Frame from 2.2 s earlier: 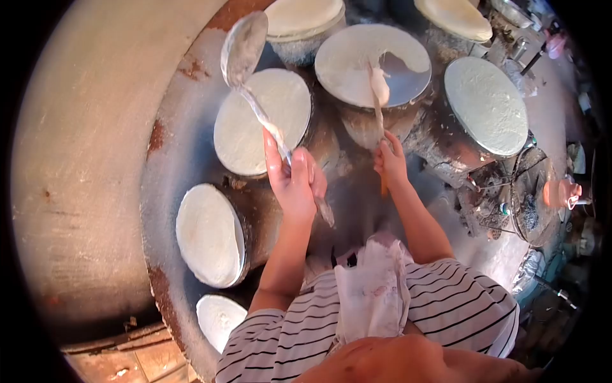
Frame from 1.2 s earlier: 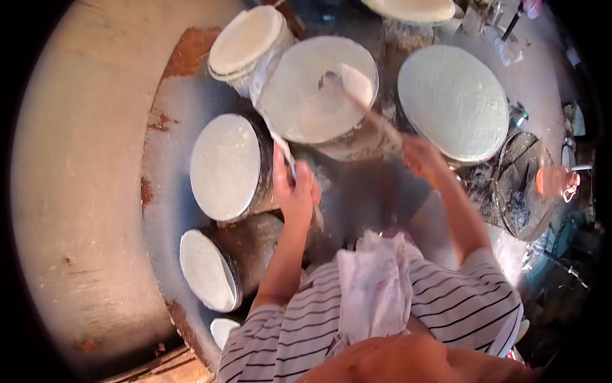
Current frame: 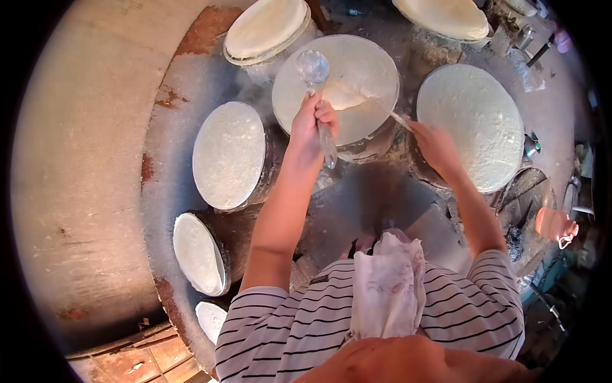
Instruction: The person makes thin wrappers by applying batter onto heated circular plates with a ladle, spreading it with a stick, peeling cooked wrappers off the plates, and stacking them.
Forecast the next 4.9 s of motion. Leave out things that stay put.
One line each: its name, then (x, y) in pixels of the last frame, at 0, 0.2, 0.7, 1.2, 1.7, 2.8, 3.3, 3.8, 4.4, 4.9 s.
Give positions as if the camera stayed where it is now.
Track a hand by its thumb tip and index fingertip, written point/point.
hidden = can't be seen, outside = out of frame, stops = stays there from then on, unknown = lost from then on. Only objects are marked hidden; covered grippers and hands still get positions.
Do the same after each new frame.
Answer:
metal ladle: (317, 96) (331, 117) (318, 140) outside (322, 379) (315, 378) (315, 378) (315, 378) hidden hidden
long flat spreading stick: (390, 113) (374, 138) (390, 124) (288, 339) (240, 356) outside outside outside (141, 249) (161, 212)
thin round wrapper: hidden hidden outside outside outside (276, 382) outside outside (194, 285) (215, 246)
left hand: (316, 88)/(312, 98) (335, 112)/(334, 119) (322, 145)/(327, 161) outside (324, 381)/(325, 372) outside outside outside (157, 302)/(161, 302) (184, 257)/(182, 257)
right hand: (418, 133)/(410, 120) (389, 162)/(383, 155) (417, 132)/(407, 124) (313, 314)/(302, 315) (241, 344)/(237, 344) outside/(246, 382) outside outside (164, 252)/(163, 246) (182, 211)/(181, 206)

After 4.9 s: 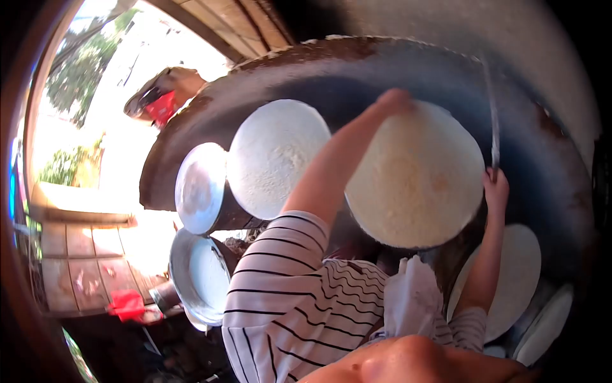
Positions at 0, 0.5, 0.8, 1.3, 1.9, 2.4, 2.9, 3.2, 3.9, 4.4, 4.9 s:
long flat spreading stick: (493, 120) (509, 142) (535, 264) hidden hidden outside outside outside (229, 230) (197, 202) (172, 219)
thin round wrapper: (414, 175) (419, 187) (424, 249) hidden (544, 333) stops
small dark wiping rag: hidden hidden hidden hidden hidden hidden outside outside (457, 256) (392, 104) (371, 231)
left hand: (408, 109)/(406, 100) (405, 140)/(402, 135) (362, 217)/(354, 222) unknown
right hand: (485, 173)/(490, 169) (488, 190)/(494, 176) (485, 290)/(494, 287) unknown

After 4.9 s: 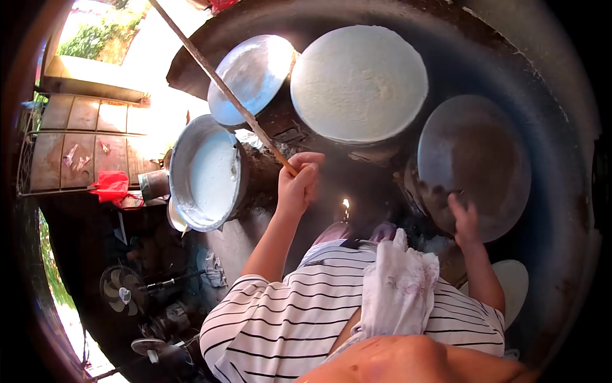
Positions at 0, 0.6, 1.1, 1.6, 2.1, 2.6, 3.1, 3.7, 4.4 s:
metal ladle: hidden (229, 155) (229, 155) (229, 155) (229, 155) (229, 155) (229, 155) (226, 189) (195, 169)
long flat spreading stick: (225, 89) (125, 138) (128, 151) (134, 126) (247, 277) outside (333, 264) (267, 223) (215, 187)
small dark wiping rag: (442, 199) (266, 70) (210, 75) (249, 97) (281, 319) hidden hidden hidden hidden
left hand: (313, 166)/(318, 157) (177, 148)/(179, 140) (171, 150)/(172, 143) (175, 143)/(176, 138) (252, 285)/(259, 290) (285, 360)/(286, 358) (264, 213)/(261, 193) (229, 195)/(226, 187) (204, 169)/(201, 176)
right hand: (443, 200)/(436, 197) (261, 71)/(266, 69) (207, 84)/(208, 82) (246, 108)/(247, 101) (287, 329)/(294, 324) (266, 368)/(267, 371) (313, 280)/(311, 271) (232, 168)/(237, 167) (217, 193)/(218, 190)

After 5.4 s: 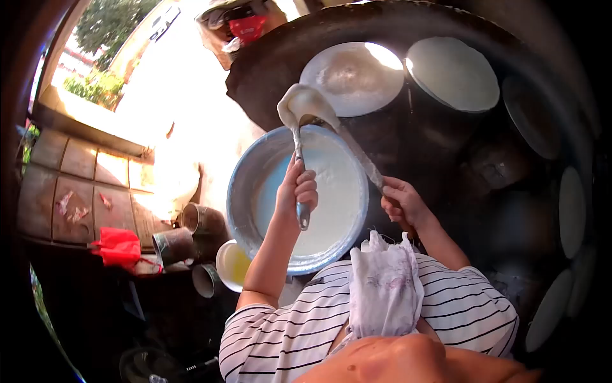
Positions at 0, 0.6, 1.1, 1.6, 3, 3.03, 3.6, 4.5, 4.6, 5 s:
metal ladle: (297, 146) (573, 111) (564, 127) (541, 95) (535, 112) (535, 112) (538, 131) (534, 123) (538, 123) (542, 100)
long flat spreading stick: (359, 153) (545, 173) (558, 158) (559, 127) (557, 116) (553, 111) (539, 96) (551, 125) (555, 137) (510, 120)
left hand: (296, 162)/(299, 161) (559, 112)/(556, 118) (557, 132)/(557, 125) (532, 102)/(536, 94) (533, 137)/(530, 122) (534, 137)/(531, 122) (538, 156)/(536, 138) (539, 146)/(530, 130) (540, 143)/(533, 128) (532, 105)/(535, 110)
right hand: (386, 188)/(375, 185) (528, 211)/(531, 204) (543, 174)/(549, 173) (548, 150)/(553, 143) (562, 142)/(561, 134) (559, 139)/(558, 131) (552, 122)/(549, 114) (563, 154)/(561, 145) (565, 161)/(563, 153) (511, 124)/(510, 124)

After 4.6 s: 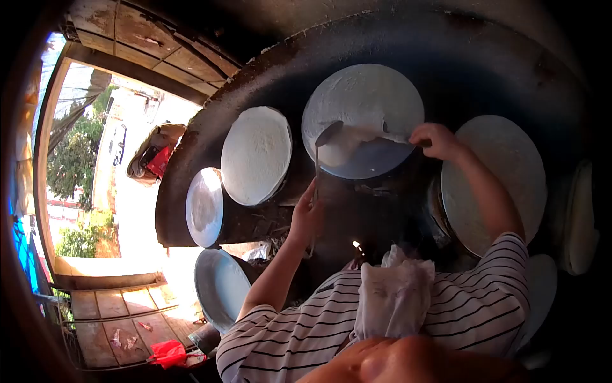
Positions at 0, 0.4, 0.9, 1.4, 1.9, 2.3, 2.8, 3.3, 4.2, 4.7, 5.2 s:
metal ladle: (318, 168) (254, 183) (223, 202) (264, 194) (301, 158) (320, 152) (300, 204) (170, 231) (194, 197) (187, 214) (167, 238)
long flat spreading stick: (384, 134) (308, 171) (347, 175) (378, 167) (412, 168) (376, 172) (359, 170) (263, 230) (204, 199) (201, 199) (188, 205)
left hand: (321, 200)/(313, 180) (252, 197)/(250, 207) (226, 231)/(229, 208) (265, 224)/(268, 200) (293, 173)/(291, 187) (321, 151)/(316, 161) (296, 202)/(288, 215) (171, 231)/(173, 241) (200, 207)/(196, 198) (193, 221)/(188, 214) (171, 245)/(174, 253)
right hand: (427, 148)/(415, 141) (309, 178)/(312, 173) (339, 189)/(346, 178) (380, 199)/(386, 185) (419, 209)/(424, 197) (401, 207)/(402, 196) (367, 206)/(373, 191) (284, 272)/(286, 257) (218, 212)/(215, 207) (217, 215)/(213, 211) (205, 212)/(201, 210)

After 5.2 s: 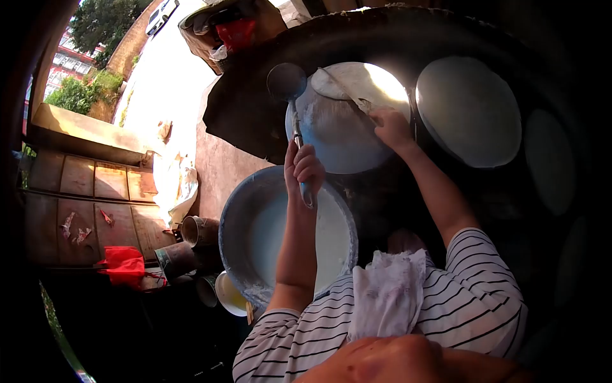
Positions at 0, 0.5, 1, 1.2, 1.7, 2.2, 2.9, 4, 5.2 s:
metal ladle: (295, 123) (296, 123) (290, 119) (288, 113) (276, 147) (313, 76) (166, 269) (300, 154) (347, 113)
long flat spreading stick: (349, 94) (335, 101) (339, 108) (323, 96) (353, 120) (363, 115) (336, 201) (402, 137) (405, 124)
left hand: (294, 140)/(296, 159) (314, 151)/(310, 136) (317, 148)/(300, 132) (315, 137)/(293, 123) (310, 167)/(278, 155) (321, 107)/(338, 128) (202, 308)/(177, 263) (350, 205)/(301, 168) (346, 112)/(344, 122)
right hand: (380, 124)/(372, 116) (376, 119)/(368, 117) (387, 110)/(376, 109) (368, 93)/(357, 92) (403, 100)/(389, 100) (414, 114)/(401, 112) (335, 218)/(340, 210) (427, 175)/(422, 165) (431, 157)/(428, 147)

